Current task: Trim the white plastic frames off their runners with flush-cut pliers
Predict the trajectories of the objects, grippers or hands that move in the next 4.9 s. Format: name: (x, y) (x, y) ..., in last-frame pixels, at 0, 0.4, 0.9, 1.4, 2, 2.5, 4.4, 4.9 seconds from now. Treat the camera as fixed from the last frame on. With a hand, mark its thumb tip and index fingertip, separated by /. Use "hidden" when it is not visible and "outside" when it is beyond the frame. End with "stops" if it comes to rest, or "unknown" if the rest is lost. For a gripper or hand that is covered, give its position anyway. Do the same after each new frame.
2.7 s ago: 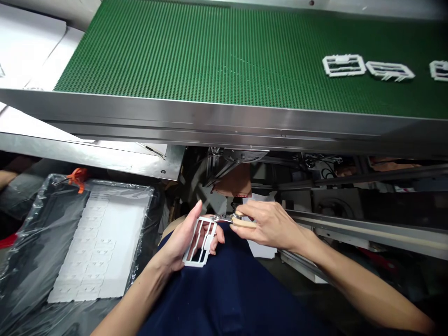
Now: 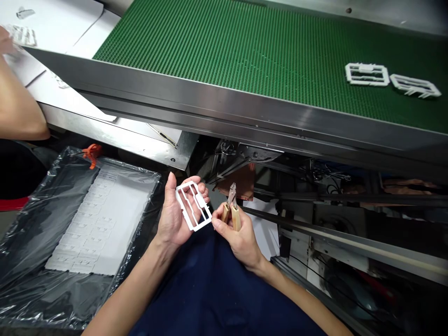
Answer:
flush-cut pliers with tan handles: (232, 205) (230, 205) (225, 200) (229, 193) (226, 195) (226, 199) (235, 203) (250, 198)
white plastic frame: (194, 205) (194, 204) (190, 199) (188, 195) (190, 198) (189, 199) (187, 169) (285, 81)
white plastic frame: (367, 75) (367, 75) (367, 75) (367, 75) (367, 75) (367, 75) (367, 75) (364, 64)
left hand: (174, 176)/(197, 179) (171, 174)/(198, 178) (164, 172)/(190, 172) (170, 173)/(184, 170) (179, 177)/(185, 172) (172, 175)/(185, 173) (202, 136)/(199, 134) (374, 64)/(364, 48)
right hand: (215, 219)/(218, 217) (214, 218)/(218, 217) (208, 215)/(214, 211) (209, 209)/(214, 203) (206, 213)/(212, 205) (207, 214)/(212, 209) (218, 203)/(221, 195) unknown

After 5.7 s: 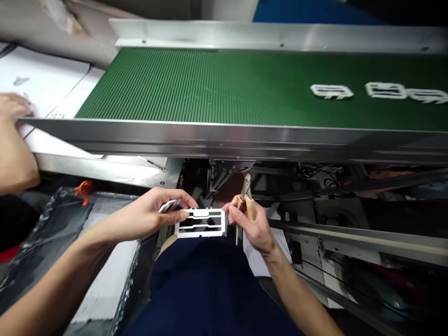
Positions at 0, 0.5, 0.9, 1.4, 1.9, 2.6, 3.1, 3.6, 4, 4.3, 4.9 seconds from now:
flush-cut pliers with tan handles: (246, 196) (211, 200) (214, 201) (211, 202) (209, 205) (205, 209) (208, 240) (211, 244) (210, 244) (212, 242) (222, 230)
white plastic frame: (169, 205) (155, 225) (159, 224) (159, 227) (143, 244) (152, 226) (161, 248) (169, 246) (174, 245) (175, 244) (171, 265)
white plastic frame: (201, 223) (184, 236) (187, 235) (186, 235) (194, 229) (189, 232) (185, 267) (188, 270) (190, 269) (191, 271) (184, 255)
left hand: (194, 215)/(196, 215) (177, 228)/(181, 227) (182, 227)/(183, 228) (180, 227)/(183, 227) (169, 221)/(174, 227) (169, 219)/(169, 225) (181, 242)/(183, 251) (187, 242)/(186, 253) (190, 243)/(184, 255) (193, 240)/(188, 252) (186, 226)/(203, 226)
right hand: (232, 208)/(231, 209) (204, 209)/(205, 219) (207, 209)/(207, 219) (204, 211)/(206, 220) (200, 223)/(206, 218) (195, 228)/(203, 223) (206, 251)/(205, 243) (229, 245)/(216, 236) (231, 245)/(226, 240) (228, 238)/(234, 240) (229, 233)/(227, 227)

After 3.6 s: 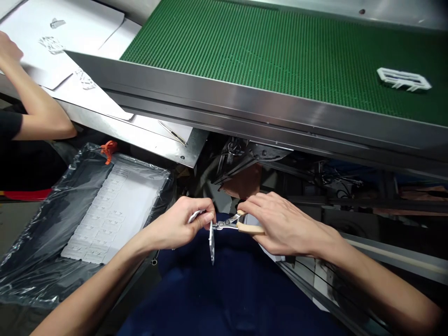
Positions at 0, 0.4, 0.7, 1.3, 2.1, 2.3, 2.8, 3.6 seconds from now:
flush-cut pliers with tan handles: (237, 223) (238, 223) (239, 222) (245, 213) (243, 216) (243, 218) (246, 206) (232, 195)
white plastic frame: (197, 216) (202, 215) (203, 215) (195, 234) (194, 239) (195, 239) (194, 237) (202, 216)
white plastic frame: (211, 242) (215, 242) (215, 243) (207, 227) (206, 230) (206, 231) (205, 228) (218, 208)
left hand: (215, 215)/(212, 226) (218, 217)/(211, 227) (222, 215)/(215, 225) (213, 201)/(226, 205) (210, 203)/(228, 209) (212, 203)/(228, 209) (208, 197)/(228, 205) (219, 186)/(214, 194)
right hand: (256, 228)/(242, 217) (261, 228)/(255, 222) (256, 221)/(263, 224) (252, 217)/(250, 211) (248, 219)/(248, 215) (249, 218)/(253, 221) (243, 210)/(251, 216) (221, 207)/(225, 209)

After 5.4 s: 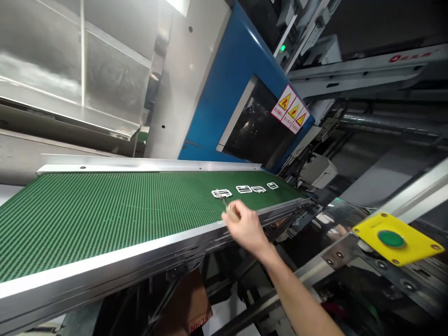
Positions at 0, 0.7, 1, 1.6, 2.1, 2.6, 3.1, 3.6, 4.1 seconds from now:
flush-cut pliers with tan handles: (228, 208) (242, 165) (207, 288) outside outside outside outside outside outside
white plastic frame: (222, 193) (222, 185) outside outside outside outside outside outside outside
right hand: (226, 216)/(228, 216) (228, 173)/(233, 174) (198, 327)/(204, 305) outside outside outside outside outside outside

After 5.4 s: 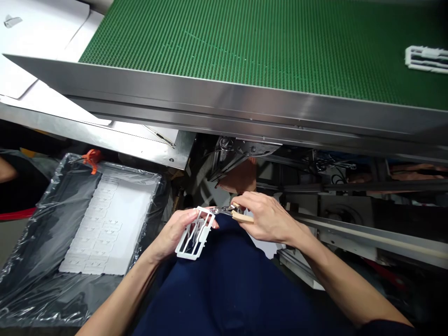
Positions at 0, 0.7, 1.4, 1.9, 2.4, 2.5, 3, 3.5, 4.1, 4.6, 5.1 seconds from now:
flush-cut pliers with tan handles: (235, 213) (234, 212) (229, 192) (211, 198) (234, 191) (228, 196) (219, 199) (210, 203) (220, 225) (220, 224) (215, 224)
white plastic frame: hidden hidden (181, 228) (181, 228) (183, 225) (182, 224) (178, 225) (181, 224) (180, 216) stops
white plastic frame: hidden hidden (183, 225) (183, 225) (186, 222) (184, 221) (181, 221) (182, 221) (180, 216) stops
white plastic frame: (195, 233) (194, 233) (195, 211) (194, 212) (193, 208) (191, 207) (187, 207) (191, 209) (209, 199) stops
left hand: (200, 211)/(214, 225) (198, 211)/(213, 211) (183, 192)/(200, 186) (182, 195)/(196, 186) (177, 191)/(193, 183) (175, 190)/(191, 182) (169, 193)/(183, 183) (165, 190)/(186, 184) (191, 192)/(192, 188) (192, 190)/(194, 187) (172, 180)/(190, 186)
right hand: (237, 215)/(236, 211) (237, 214)/(240, 218) (215, 203)/(220, 202) (207, 199)/(207, 194) (222, 196)/(227, 195) (218, 201)/(221, 199) (210, 206)/(215, 208) (199, 215)/(204, 214) (212, 217)/(210, 211) stops

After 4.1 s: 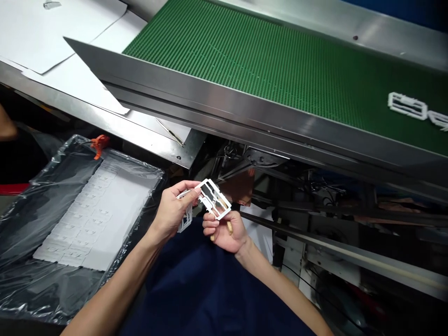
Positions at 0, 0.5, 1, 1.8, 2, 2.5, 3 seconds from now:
flush-cut pliers with tan handles: (224, 225) (224, 223) (220, 223) (168, 163) (146, 139) (152, 143) (152, 143)
white plastic frame: (185, 211) (186, 214) (186, 211) (144, 194) (90, 145) (86, 77) (75, 74)
white plastic frame: (185, 211) (186, 214) (186, 211) (144, 194) (90, 145) (86, 77) (75, 74)
white plastic frame: (214, 199) (214, 199) (213, 197) (145, 194) (90, 145) (86, 77) (75, 74)
left hand: (203, 189)/(203, 185) (203, 187)/(203, 184) (186, 175)/(201, 183) (134, 173)/(135, 170) (76, 119)/(79, 120) (95, 59)/(90, 56) (86, 188)/(88, 189)
right hand: (218, 216)/(216, 210) (218, 217)/(216, 211) (216, 214)/(214, 209) (159, 166)/(167, 163) (140, 142)/(148, 133) (151, 147)/(151, 136) (150, 147)/(150, 136)

